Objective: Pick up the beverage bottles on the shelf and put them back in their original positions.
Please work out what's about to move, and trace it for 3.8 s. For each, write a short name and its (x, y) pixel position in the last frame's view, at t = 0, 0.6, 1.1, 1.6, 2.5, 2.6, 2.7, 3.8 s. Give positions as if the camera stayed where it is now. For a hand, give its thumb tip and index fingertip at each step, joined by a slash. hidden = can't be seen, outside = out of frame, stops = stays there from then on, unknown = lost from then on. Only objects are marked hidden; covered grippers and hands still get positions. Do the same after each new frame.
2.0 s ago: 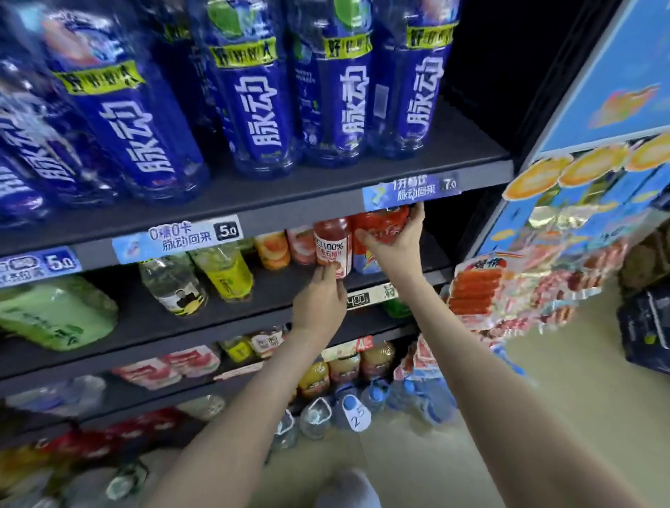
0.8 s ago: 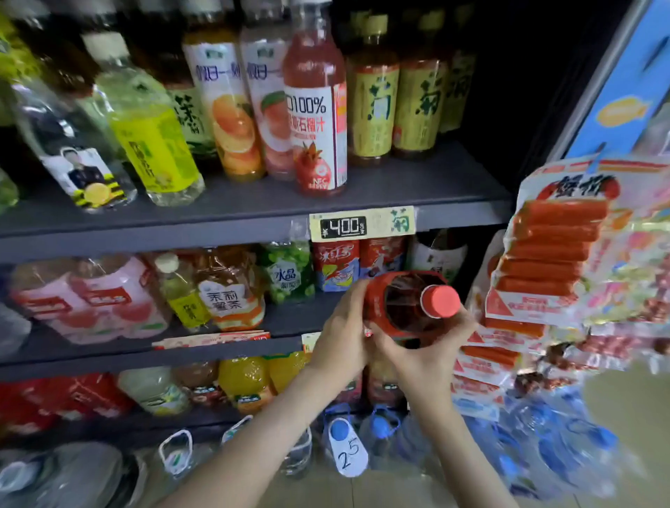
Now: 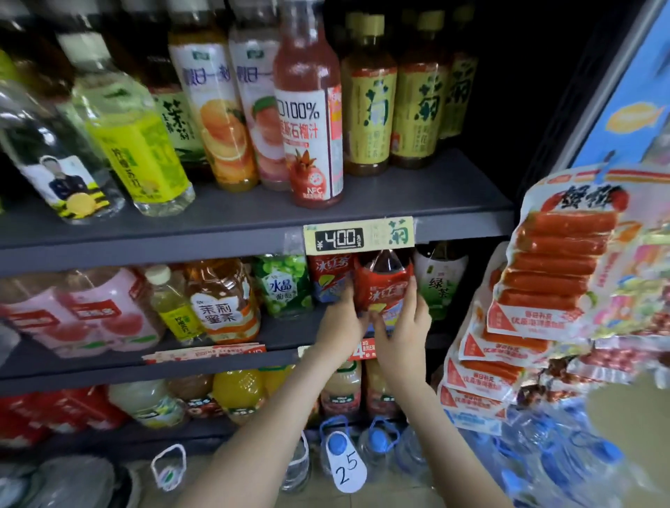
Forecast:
red pomegranate juice bottle: (310, 115) (306, 109) (66, 72) hidden hidden hidden hidden hidden
left hand: (374, 305)/(350, 269) (204, 209)/(199, 193) outside unknown
right hand: (377, 314)/(409, 280) (263, 149)/(339, 123) outside/(110, 122) unknown

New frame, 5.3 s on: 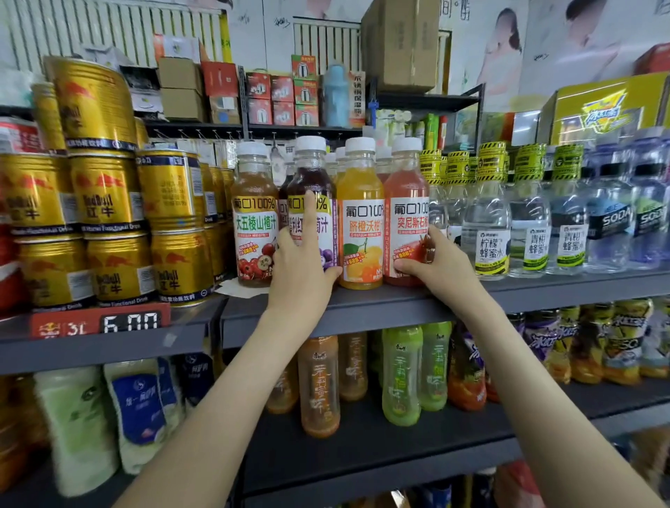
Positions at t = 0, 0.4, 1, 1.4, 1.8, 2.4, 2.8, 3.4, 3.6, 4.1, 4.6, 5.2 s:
left hand: (341, 262)/(308, 189) (335, 277)/(314, 229) (484, 498)/(467, 471) outside outside outside outside outside outside outside outside outside
right hand: (394, 260)/(406, 231) (398, 276)/(416, 244) (490, 479)/(481, 449) outside outside outside outside outside outside outside outside outside

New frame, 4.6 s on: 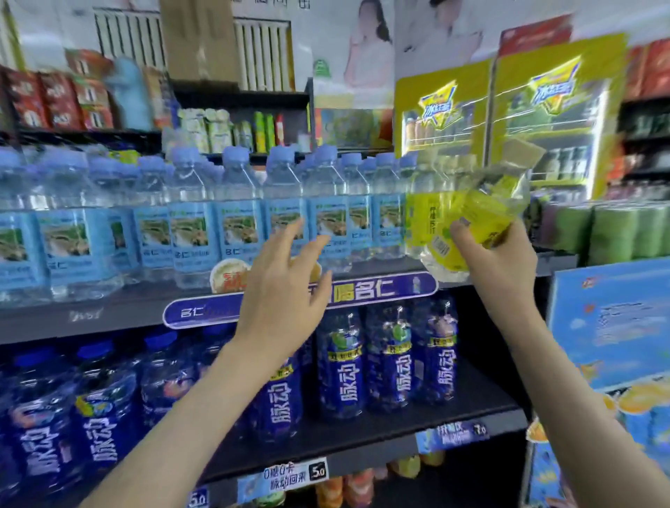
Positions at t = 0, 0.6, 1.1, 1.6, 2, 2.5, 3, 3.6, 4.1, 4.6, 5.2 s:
yellow-label lemon drink bottle: (478, 217) (460, 202) (455, 224) hidden hidden hidden hidden hidden hidden hidden hidden
left hand: (325, 271)/(320, 236) (433, 239)/(438, 183) (413, 329)/(415, 304) outside outside outside outside outside outside outside outside
right hand: (455, 221)/(471, 219) (441, 227)/(472, 206) (430, 321)/(439, 295) outside outside outside outside outside outside outside outside

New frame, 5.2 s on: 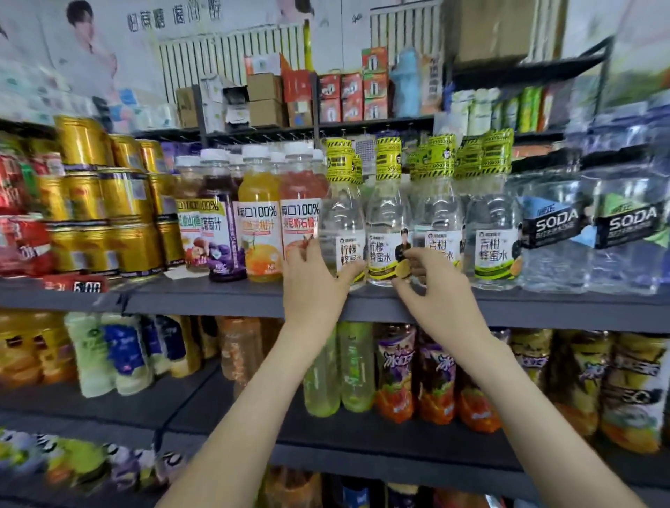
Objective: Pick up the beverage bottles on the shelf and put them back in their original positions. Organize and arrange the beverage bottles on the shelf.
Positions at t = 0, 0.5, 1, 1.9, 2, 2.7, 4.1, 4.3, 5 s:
left hand: (363, 256)/(313, 231) (342, 256)/(315, 242) (472, 418)/(470, 394) outside outside outside outside outside outside
right hand: (393, 278)/(400, 249) (391, 284)/(398, 255) (487, 416)/(482, 383) outside outside outside outside outside outside

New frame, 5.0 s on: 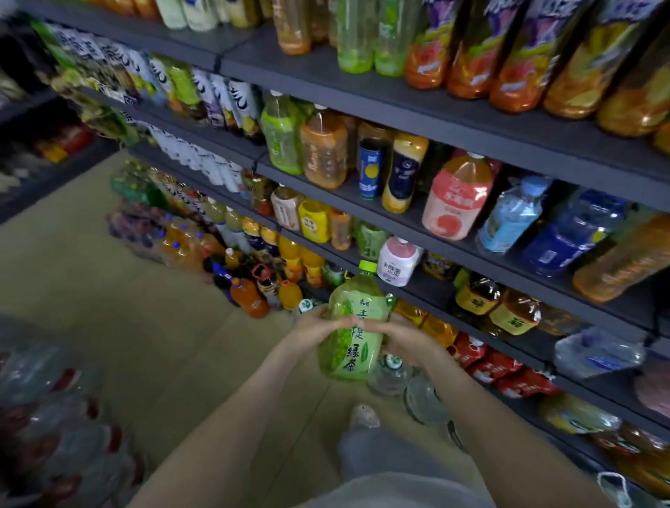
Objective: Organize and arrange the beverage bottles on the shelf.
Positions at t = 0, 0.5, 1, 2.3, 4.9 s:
large green grape tea bottle: (355, 327) (311, 292) (288, 285) (357, 256) (339, 236)
small orange tea bottle with white cap: (340, 228) (340, 228) (340, 228) (312, 229) (183, 27)
left hand: (369, 316)/(338, 307) (310, 277)/(308, 276) (284, 265)/(290, 267) (321, 248)/(311, 236) (201, 70)/(193, 36)
right hand: (354, 327)/(351, 317) (299, 275)/(312, 279) (275, 269)/(296, 274) (336, 263)/(364, 253) (184, 57)/(184, 8)

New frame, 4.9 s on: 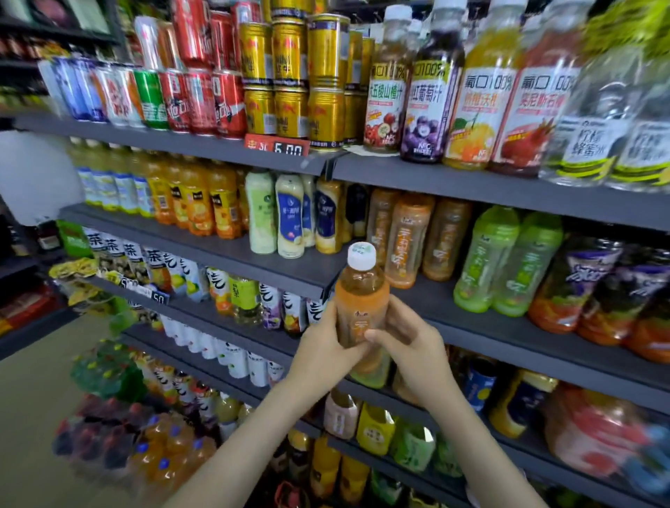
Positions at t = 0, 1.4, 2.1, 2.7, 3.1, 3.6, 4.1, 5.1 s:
small orange tea bottle with white cap: (361, 301) (370, 235) stops
purple and white bottle with black cap: hidden outside outside outside outside outside outside (306, 375)
left hand: (372, 337)/(353, 298) (462, 316)/(466, 300) outside outside outside outside outside (290, 414)/(278, 374)
right hand: (366, 331)/(377, 291) (475, 330)/(484, 314) outside outside outside outside outside (286, 411)/(297, 389)

